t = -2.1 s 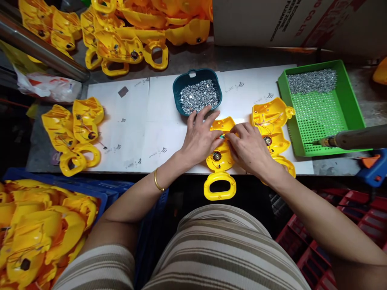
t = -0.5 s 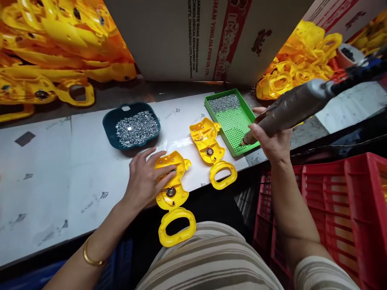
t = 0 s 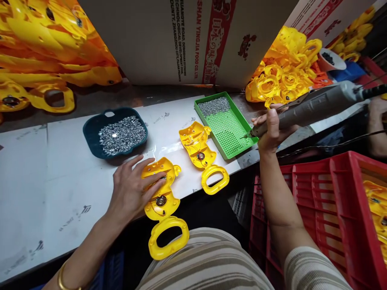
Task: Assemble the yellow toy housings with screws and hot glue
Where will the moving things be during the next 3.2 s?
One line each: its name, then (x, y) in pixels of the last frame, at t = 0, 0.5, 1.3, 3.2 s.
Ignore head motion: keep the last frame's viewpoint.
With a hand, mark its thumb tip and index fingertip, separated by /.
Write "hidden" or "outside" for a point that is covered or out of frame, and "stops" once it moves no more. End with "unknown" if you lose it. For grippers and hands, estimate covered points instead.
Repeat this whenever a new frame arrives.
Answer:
grey electric screwdriver: (311, 106) (297, 101) (293, 101) (242, 137)
yellow toy housing half: (162, 200) (162, 200) (163, 199) (151, 199)
right hand: (271, 109)/(271, 109) (262, 106)/(259, 105) (260, 106)/(260, 105) (203, 158)/(196, 137)

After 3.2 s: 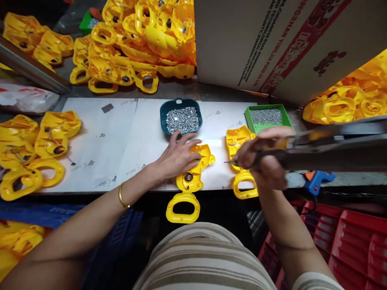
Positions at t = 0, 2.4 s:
grey electric screwdriver: (327, 151) outside
yellow toy housing half with knob: (238, 157) (248, 161)
left hand: (198, 163)/(199, 160) (245, 147)/(246, 150)
right hand: (278, 157)/(276, 137) (345, 141)/(345, 136)

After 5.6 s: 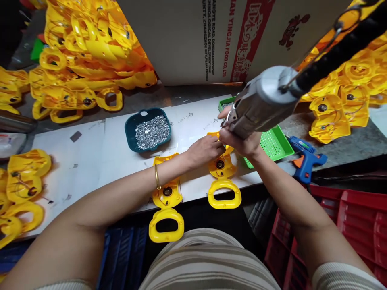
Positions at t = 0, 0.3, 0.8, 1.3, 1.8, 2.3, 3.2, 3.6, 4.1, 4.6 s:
grey electric screwdriver: (261, 103) (323, 129) (306, 165) (293, 196) (310, 206) (316, 206) (270, 223) (261, 218) (257, 213) (286, 170)
yellow toy housing half: (167, 193) (167, 193) (181, 180) (189, 170) stops
right hand: (217, 133)/(224, 126) (261, 140)/(262, 125) (259, 165)/(262, 150) (280, 200)/(282, 179) (276, 202)/(278, 183) (273, 202)/(276, 184) (268, 239)/(255, 206) (255, 229)/(244, 196) (247, 227)/(241, 195) (256, 170)/(257, 157)

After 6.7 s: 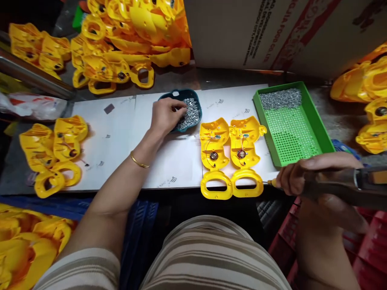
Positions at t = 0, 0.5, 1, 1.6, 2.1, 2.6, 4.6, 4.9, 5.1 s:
grey electric screwdriver: (351, 185) (371, 200) (353, 190) (336, 189) (344, 163) (318, 147) (335, 164) (339, 184) (342, 196)
left hand: (187, 108)/(187, 106) (238, 178)/(243, 173) (237, 179)/(243, 166) (237, 180)/(247, 167) (248, 199)/(254, 182) (244, 192)/(253, 183) (258, 204)/(254, 189) (188, 119)/(191, 114) (186, 119)/(187, 118)
right hand: (323, 195)/(308, 165) outside/(362, 184) (342, 203)/(321, 172) (326, 200)/(308, 170) (294, 162)/(293, 145) (262, 155)/(267, 137) (352, 196)/(310, 145) unknown

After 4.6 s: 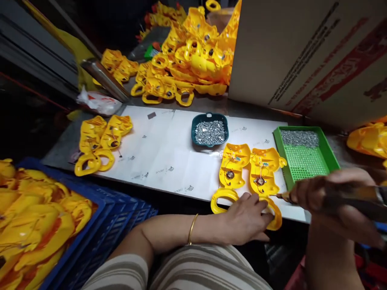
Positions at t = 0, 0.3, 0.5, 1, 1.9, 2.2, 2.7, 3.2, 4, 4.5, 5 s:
grey electric screwdriver: (354, 200) (358, 219) (361, 232) (363, 229) (361, 226) (359, 226) (348, 225) (332, 219) (319, 184) (310, 174) (303, 167)
left hand: (270, 232)/(267, 216) (215, 136)/(218, 133) (211, 136)/(212, 135) (232, 168)/(238, 164) (247, 204)/(250, 197) (245, 201)/(248, 198) (245, 201)/(245, 203) (245, 201)/(245, 203) (234, 192)/(227, 169) (234, 192)/(226, 168) (233, 195)/(229, 167)

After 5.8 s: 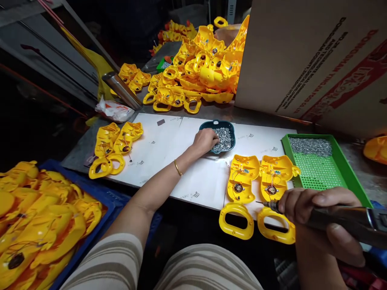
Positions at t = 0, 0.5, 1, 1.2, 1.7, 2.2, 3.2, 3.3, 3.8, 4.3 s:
grey electric screwdriver: (348, 222) (367, 227) (355, 231) (354, 227) (343, 226) (330, 219) (312, 181) (310, 181) (287, 176) hidden
left hand: (218, 140)/(218, 142) (238, 184)/(240, 179) (245, 204)/(248, 197) (247, 207)/(248, 192) (245, 204)/(249, 202) (247, 206)/(251, 205) (241, 202)/(231, 178) (241, 202)/(231, 180) (238, 200)/(235, 190) (243, 212)/(246, 190)
right hand: (331, 228)/(320, 206) (366, 237)/(349, 210) (349, 237)/(336, 217) (342, 233)/(330, 212) (338, 235)/(326, 212) (318, 222)/(311, 211) (252, 188)/(252, 172) (252, 189)/(253, 175) (242, 198)/(243, 183) outside

